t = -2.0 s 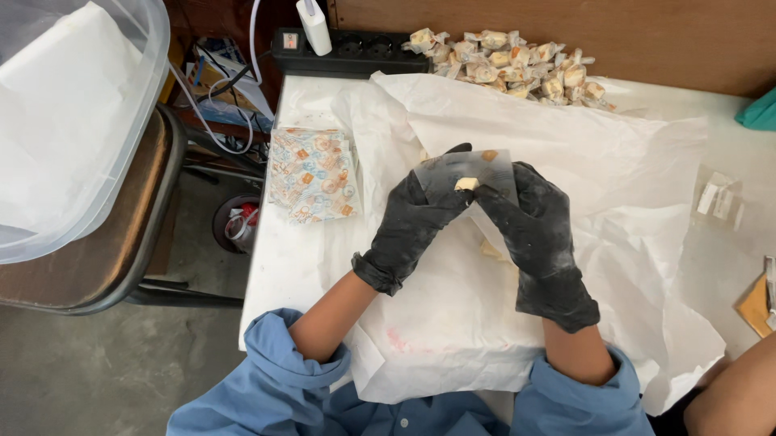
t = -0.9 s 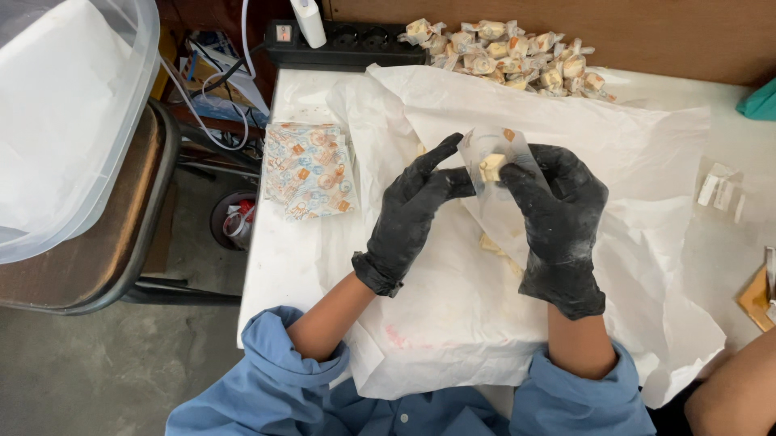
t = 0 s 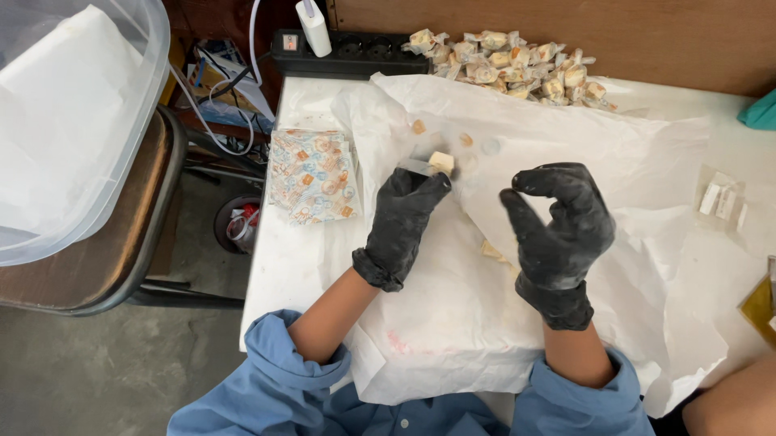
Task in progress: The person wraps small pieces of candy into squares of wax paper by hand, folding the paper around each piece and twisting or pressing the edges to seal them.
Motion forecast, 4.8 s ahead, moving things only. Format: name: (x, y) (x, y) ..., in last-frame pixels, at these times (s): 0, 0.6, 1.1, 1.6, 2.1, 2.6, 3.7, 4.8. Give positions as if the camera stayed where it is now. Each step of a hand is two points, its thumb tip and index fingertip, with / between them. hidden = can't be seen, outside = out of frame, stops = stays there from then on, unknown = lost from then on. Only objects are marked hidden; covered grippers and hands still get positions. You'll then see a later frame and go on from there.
pale candy piece with printed wax paper wrapper: (443, 160) (458, 175) (457, 175) (457, 175) (468, 189) (444, 175) (457, 183) (438, 184)
left hand: (452, 172)/(445, 154) (430, 178)/(448, 163) (417, 181)/(439, 169) (433, 187)/(440, 169) (468, 200)/(464, 171) (458, 187)/(455, 156) (461, 188)/(453, 168) (459, 207)/(463, 187)
right hand: (495, 192)/(525, 182) (475, 193)/(486, 183) (475, 191)/(496, 170) (465, 203)/(544, 123) (470, 203)/(493, 168) (468, 199)/(462, 172) (481, 185)/(473, 169) (451, 213)/(451, 174)

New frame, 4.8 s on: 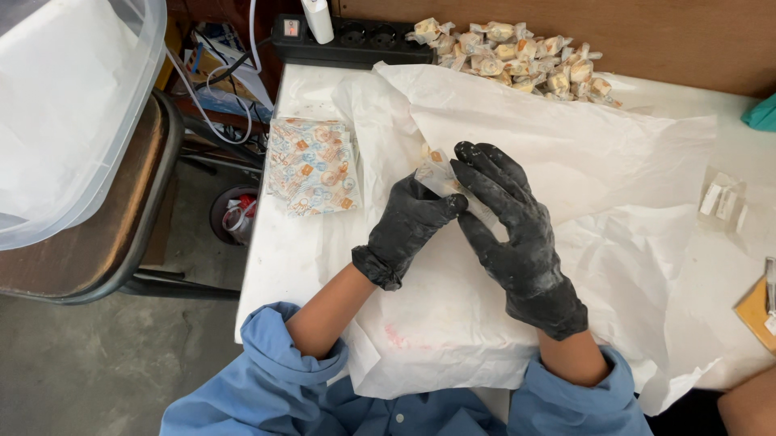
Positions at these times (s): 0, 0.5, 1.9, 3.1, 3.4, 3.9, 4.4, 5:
pale candy piece with printed wax paper wrapper: (441, 177) (489, 184) (494, 188) (477, 203) (467, 196) (482, 215) (482, 192) (477, 200)
left hand: (462, 201)/(466, 181) (439, 171)/(457, 161) (469, 193)/(457, 168) (484, 209)/(477, 176) (472, 211)/(456, 185) (484, 218)/(471, 199) (472, 200)/(466, 182) (478, 208)/(470, 192)
right hand: (455, 206)/(457, 167) (471, 199)/(492, 164) (482, 190)/(502, 162) (485, 200)/(499, 180) (471, 210)/(480, 179) (481, 211)/(492, 188) (467, 220)/(491, 169) (480, 208)/(502, 185)

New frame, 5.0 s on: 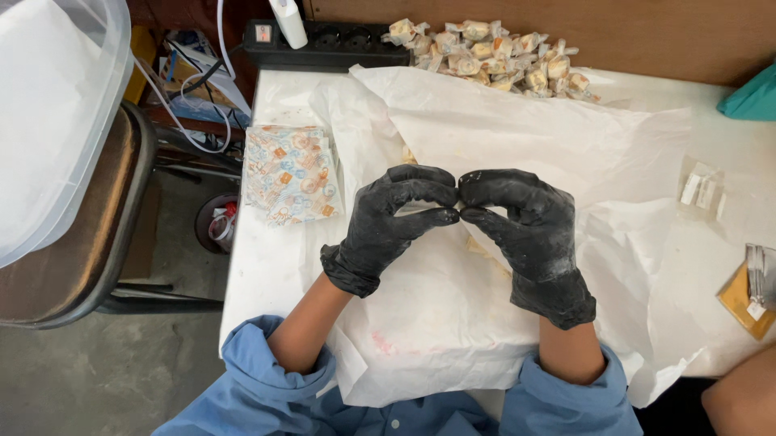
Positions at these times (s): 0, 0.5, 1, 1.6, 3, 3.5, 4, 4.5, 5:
pale candy piece with printed wax paper wrapper: (458, 203) (448, 194) (446, 201) (452, 208) (446, 199) (445, 196) stops
left hand: (458, 212)/(450, 196) (464, 212)/(449, 176) (466, 216)/(453, 179) (458, 218)/(452, 192) (465, 214)/(453, 179) (463, 211)/(452, 180) (460, 199)/(448, 181) (463, 204)/(449, 186) (460, 210)/(447, 171)
right hand: (462, 211)/(483, 187) (464, 201)/(480, 178) (471, 201)/(486, 180) (469, 210)/(477, 188) (472, 205)/(488, 188) (463, 209)/(471, 196) (465, 206)/(465, 194) (464, 209)/(470, 196) (463, 199)/(478, 177)

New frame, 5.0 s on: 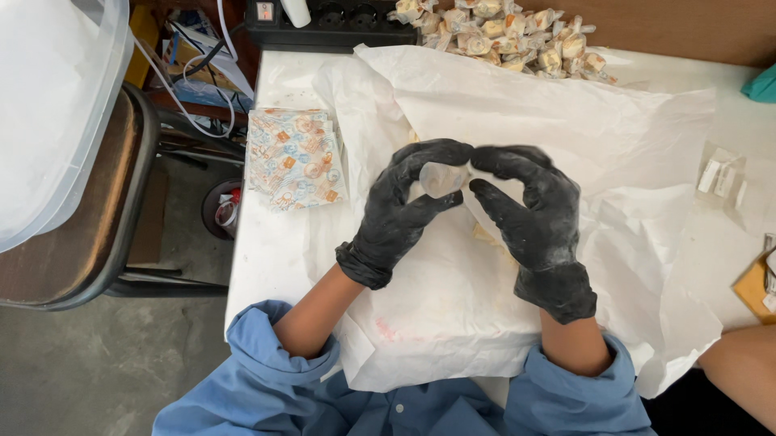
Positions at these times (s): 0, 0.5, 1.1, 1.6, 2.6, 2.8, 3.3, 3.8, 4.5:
pale candy piece with printed wax paper wrapper: (446, 177) (459, 191) (464, 195) (457, 192) (459, 187) (457, 189) (457, 195) (448, 192) (474, 191)
left hand: (465, 194)/(453, 155) (463, 195)/(446, 166) (464, 199)/(451, 166) (466, 190)/(453, 164) (467, 193)/(455, 163) (463, 190)/(457, 167) (472, 203)/(463, 178) (470, 203)/(462, 179) (470, 204)/(461, 187)
right hand: (469, 184)/(485, 161) (469, 197)/(489, 169) (468, 197)/(486, 171) (454, 194)/(474, 165) (462, 206)/(493, 162) (463, 202)/(489, 171) (477, 196)/(493, 181) (480, 203)/(487, 195) (475, 199)/(489, 175)

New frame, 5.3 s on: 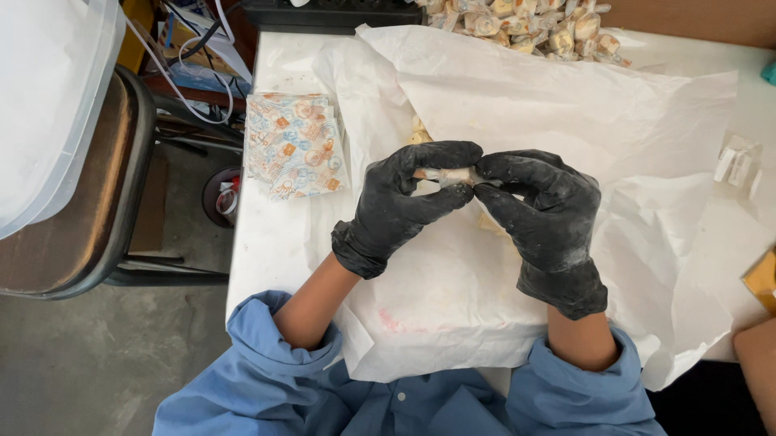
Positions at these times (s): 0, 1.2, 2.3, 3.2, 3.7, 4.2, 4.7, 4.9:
left hand: (479, 188)/(463, 150) (472, 186)/(455, 142) (470, 192)/(456, 149) (482, 198)/(472, 156) (483, 191)/(473, 153) (479, 194)/(473, 161) (484, 199)/(480, 160) (482, 189)/(466, 151)
right hand: (477, 188)/(499, 166) (475, 186)/(496, 169) (473, 187)/(508, 145) (479, 189)/(498, 169) (479, 184)/(500, 169) (485, 188)/(498, 171) (486, 185)/(504, 167) (479, 183)/(500, 161)

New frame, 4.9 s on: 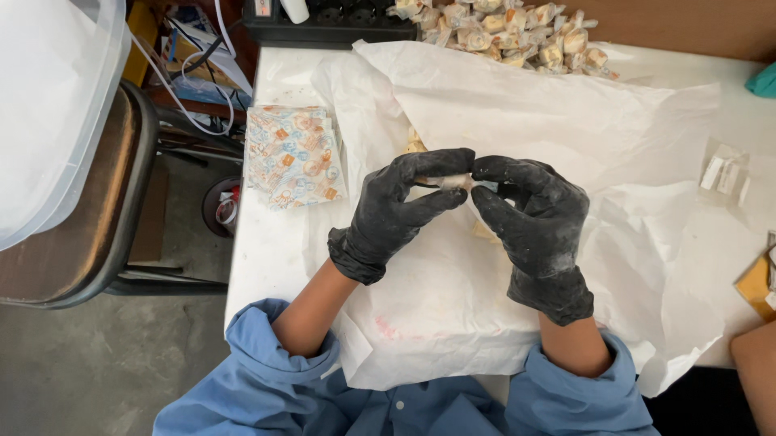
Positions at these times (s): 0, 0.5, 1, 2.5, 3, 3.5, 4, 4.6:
pale candy piece with printed wax paper wrapper: (456, 182) (470, 174) (468, 175) (469, 179) (478, 185) (478, 189) (472, 195) (456, 157)
left hand: (475, 197)/(459, 161) (468, 184)/(457, 137) (454, 177)/(447, 151) (452, 181)/(443, 161) (459, 193)/(451, 176) (459, 195)/(451, 171) (463, 198)/(451, 181) (448, 168)/(441, 151)
right hand: (472, 192)/(493, 170) (482, 188)/(501, 173) (482, 190)/(503, 178) (466, 198)/(489, 165) (465, 200)/(494, 168) (463, 202)/(482, 174) (464, 201)/(483, 182) (497, 160)/(473, 142)

